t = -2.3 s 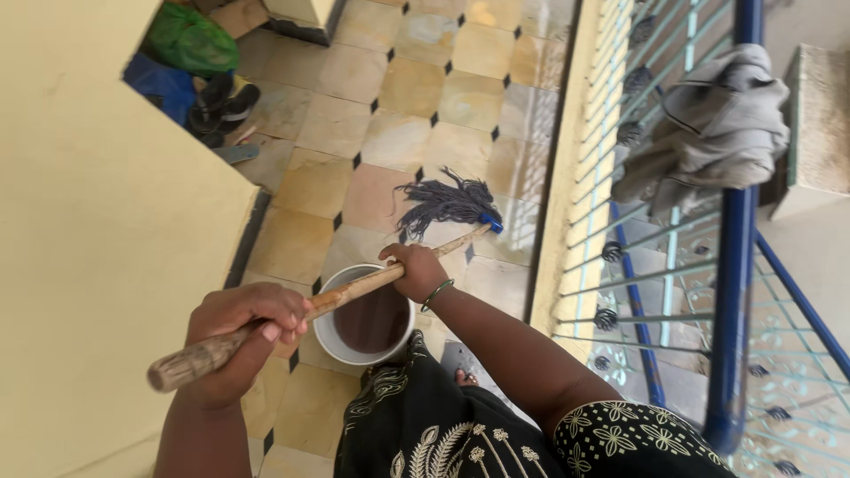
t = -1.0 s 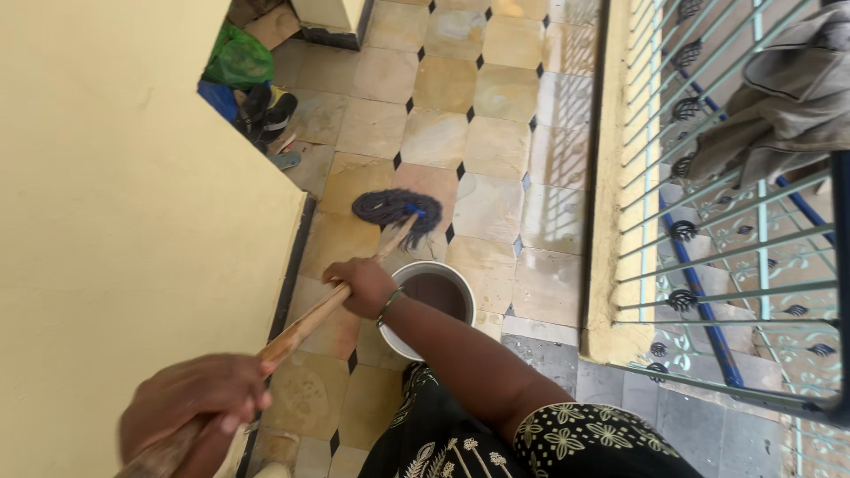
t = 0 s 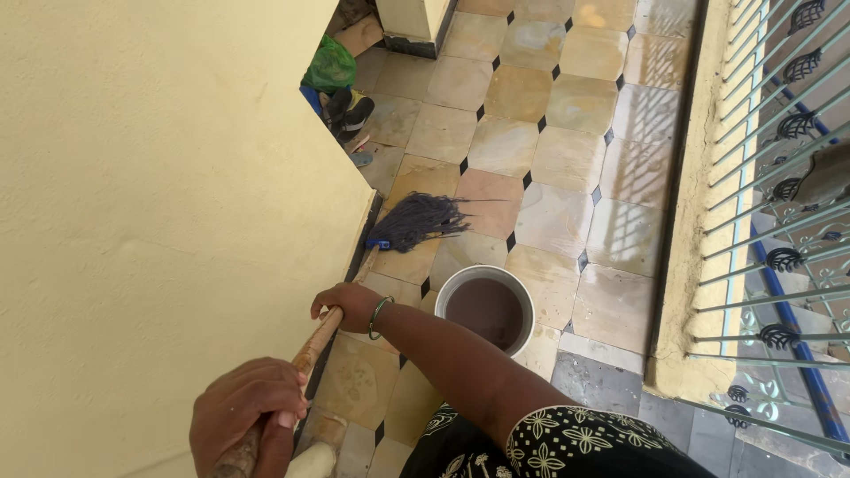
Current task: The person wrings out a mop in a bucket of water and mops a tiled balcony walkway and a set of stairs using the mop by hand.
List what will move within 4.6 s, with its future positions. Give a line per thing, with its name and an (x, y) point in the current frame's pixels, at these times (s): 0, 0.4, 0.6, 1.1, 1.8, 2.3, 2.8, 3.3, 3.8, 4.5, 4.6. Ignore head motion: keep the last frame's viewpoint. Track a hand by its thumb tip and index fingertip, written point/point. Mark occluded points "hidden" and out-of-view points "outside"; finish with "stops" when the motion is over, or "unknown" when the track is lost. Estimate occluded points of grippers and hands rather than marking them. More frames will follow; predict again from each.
wooden-handled string mop: (327, 327) (457, 296) (558, 308) (671, 448) outside outside (694, 476) outside outside outside outside
left hand: (284, 403)/(290, 408) (375, 335)/(379, 331) (533, 347)/(535, 346) outside outside outside outside outside outside outside outside
right hand: (320, 316)/(315, 311) (454, 293)/(446, 272) (539, 285)/(537, 274) (618, 396)/(608, 373) (581, 438)/(579, 425) outside/(565, 460) (643, 405)/(636, 396) (688, 467)/(681, 454) outside/(840, 453) outside outside

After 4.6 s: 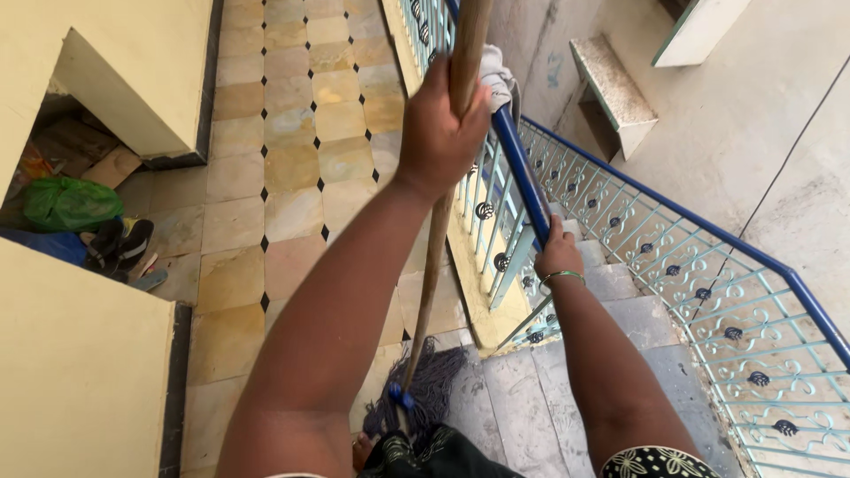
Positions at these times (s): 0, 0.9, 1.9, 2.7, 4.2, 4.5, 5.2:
wooden-handled string mop: (436, 246) hidden (452, 195) (390, 212) (432, 224) (468, 261) (459, 261)
right hand: (537, 258)/(557, 215) (535, 245)/(558, 218) (531, 242)/(552, 215) stops

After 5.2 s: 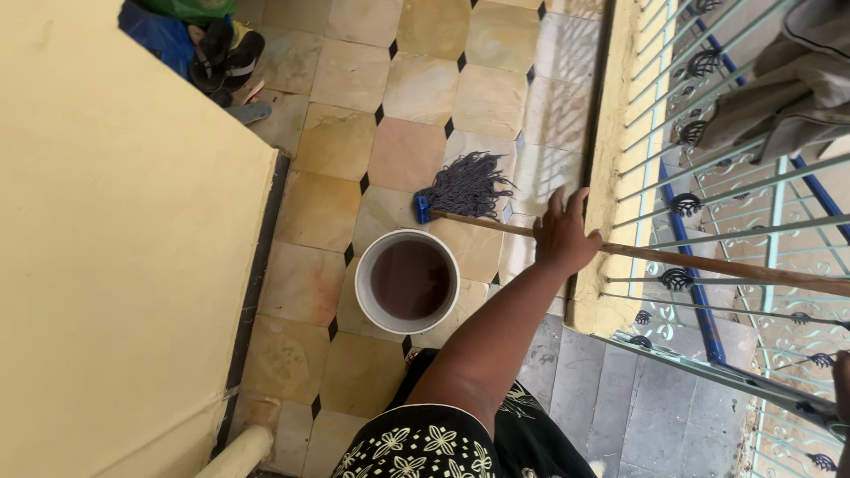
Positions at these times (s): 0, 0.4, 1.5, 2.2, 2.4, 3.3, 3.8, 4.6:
white bucket: (408, 281) (408, 281) (417, 283) (517, 348) (593, 410) (623, 408) (612, 392) (603, 378)
left hand: (597, 236)/(582, 188) (399, 227)/(378, 206) (359, 317)/(350, 309) (590, 332)/(609, 315) (824, 446)/outside outside outside (823, 426)/(817, 415)

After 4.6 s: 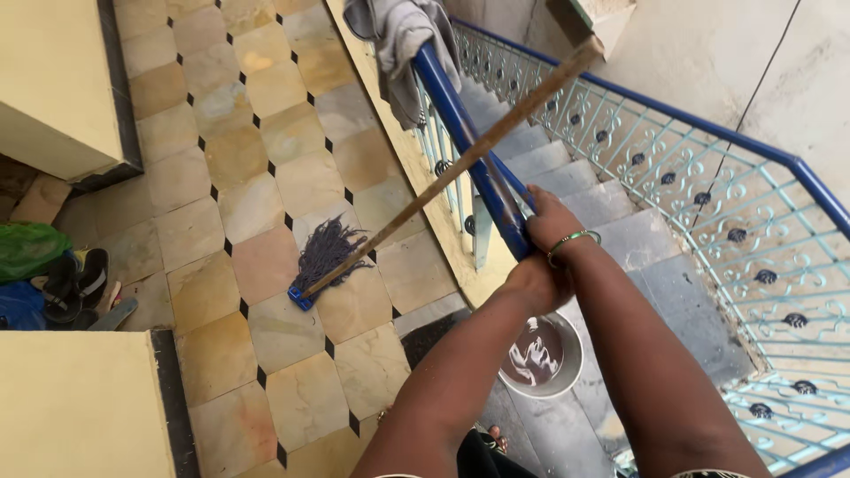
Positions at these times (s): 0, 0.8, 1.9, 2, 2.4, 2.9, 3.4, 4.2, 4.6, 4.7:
wooden-handled string mop: (425, 197) (404, 220) outside outside outside outside outside outside outside outside
left hand: (563, 281)/(562, 274) (492, 162)/(488, 120) outside outside outside outside outside outside outside outside
right hand: (530, 214)/(529, 181) (478, 210)/(503, 181) (245, 432)/(200, 402) outside/(167, 465) outside outside outside outside outside outside

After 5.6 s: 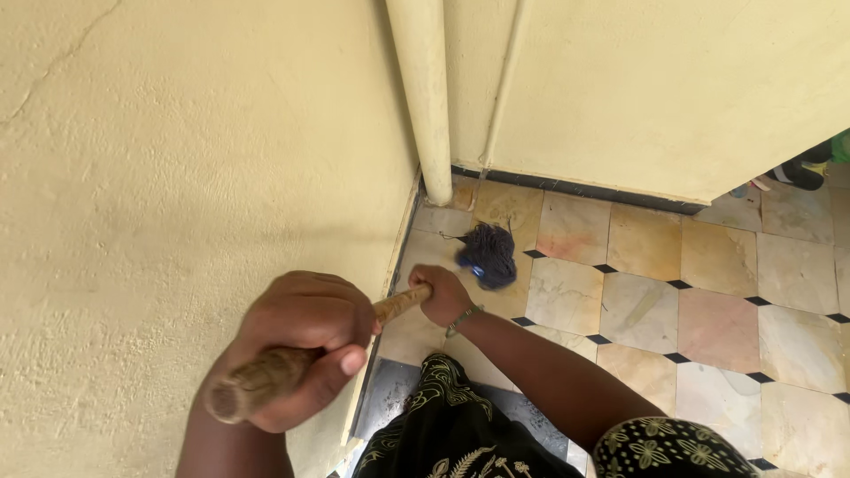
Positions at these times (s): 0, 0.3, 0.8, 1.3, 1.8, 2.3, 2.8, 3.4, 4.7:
wooden-handled string mop: (412, 296) (391, 311) (404, 305) (429, 354) (687, 414) (735, 428) (739, 348) outside outside
left hand: (368, 357)/(315, 364) (375, 414)/(313, 413) (410, 416)/(359, 423) (324, 445)/(280, 445) (685, 438)/(670, 428) (772, 418)/(808, 434) (799, 262)/(816, 268) outside outside
right hand: (421, 294)/(419, 289) (392, 302)/(391, 299) (394, 290)/(396, 292) (426, 350)/(417, 337) (651, 400)/(658, 396) (685, 413)/(693, 412) (672, 348)/(685, 338) outside outside

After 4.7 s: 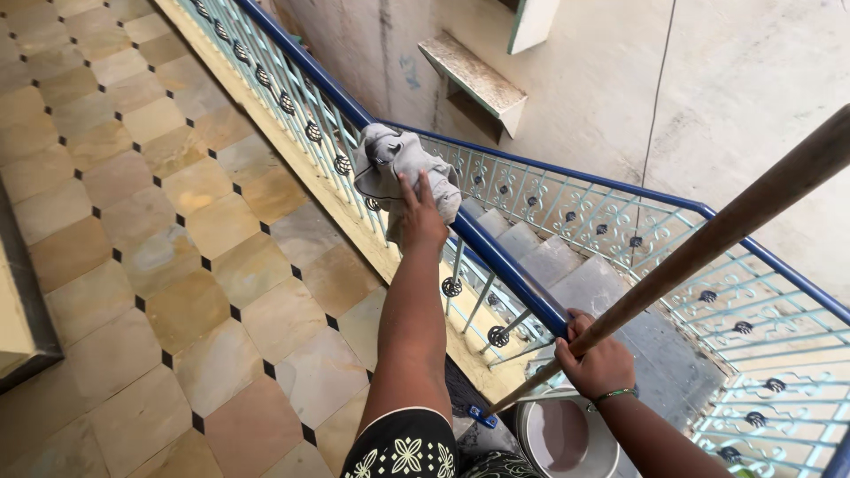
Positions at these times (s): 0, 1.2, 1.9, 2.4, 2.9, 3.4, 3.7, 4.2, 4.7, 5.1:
wooden-handled string mop: (611, 321) (579, 324) (558, 350) (567, 309) (591, 322) (603, 327) (598, 318) (592, 329) (593, 335) (595, 338)
gray cloth: (402, 179) (337, 466) outside (391, 413) (391, 413) (391, 413) (391, 413) (391, 413) hidden hidden
left hand: (442, 226)/(417, 172) (327, 378)/(306, 382) outside (473, 427)/(453, 364) (524, 264)/(519, 236) (524, 233)/(510, 234) (515, 227)/(514, 229) (527, 243)/(517, 248) (520, 241)/(523, 237) (519, 243)/(531, 215)
right hand: (559, 341)/(574, 335) (556, 331)/(570, 325) (557, 324)/(567, 318) (549, 325)/(563, 313) (552, 335)/(562, 302) (554, 337)/(569, 310) (558, 336)/(574, 313) stops

